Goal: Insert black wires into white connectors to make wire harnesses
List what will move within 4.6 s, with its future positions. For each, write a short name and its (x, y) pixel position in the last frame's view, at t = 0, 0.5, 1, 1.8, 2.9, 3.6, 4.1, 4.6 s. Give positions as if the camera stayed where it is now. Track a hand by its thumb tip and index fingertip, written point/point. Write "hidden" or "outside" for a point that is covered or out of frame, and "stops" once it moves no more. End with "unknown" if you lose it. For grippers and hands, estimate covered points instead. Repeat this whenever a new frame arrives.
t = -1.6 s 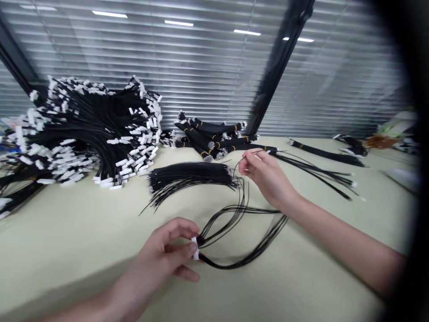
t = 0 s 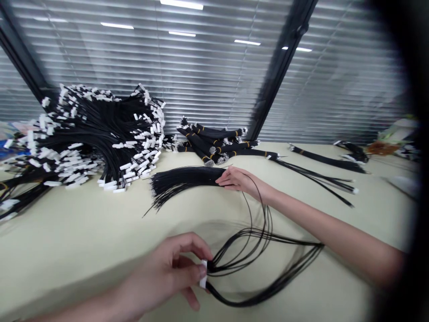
black wire harness with white connector: (248, 264) (262, 283) (226, 247) (224, 230) (225, 230) (226, 232) (225, 230) (238, 233)
single black wire: (258, 190) (252, 183) (298, 240) (273, 266) (276, 304) (277, 309) (266, 290) hidden
left hand: (212, 269)/(211, 263) (215, 281)/(214, 275) (200, 248)/(197, 236) (204, 245)/(200, 236) (207, 250)/(201, 244) (209, 251)/(202, 246) (208, 248)/(200, 242) (203, 242)/(198, 240)
right hand: (231, 166)/(223, 178) (225, 162)/(219, 175) (245, 201)/(227, 232) (227, 250)/(219, 248) (234, 263)/(221, 261) (232, 267)/(217, 262) (223, 261)/(217, 262) unknown

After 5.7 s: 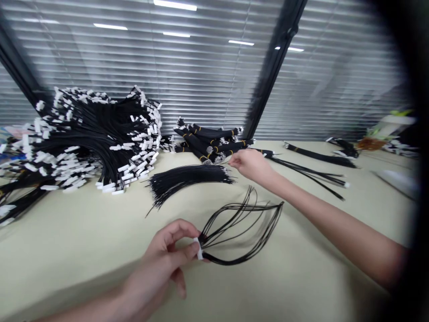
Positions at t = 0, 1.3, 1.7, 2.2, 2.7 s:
black wire harness with white connector: (236, 231) (223, 219) stops
single black wire: (223, 165) (274, 233) (274, 236) (273, 250) (273, 249)
right hand: (236, 164)/(231, 167) (210, 245)/(216, 249) (210, 245)/(214, 250) (212, 249)/(214, 257) (213, 248)/(212, 257)

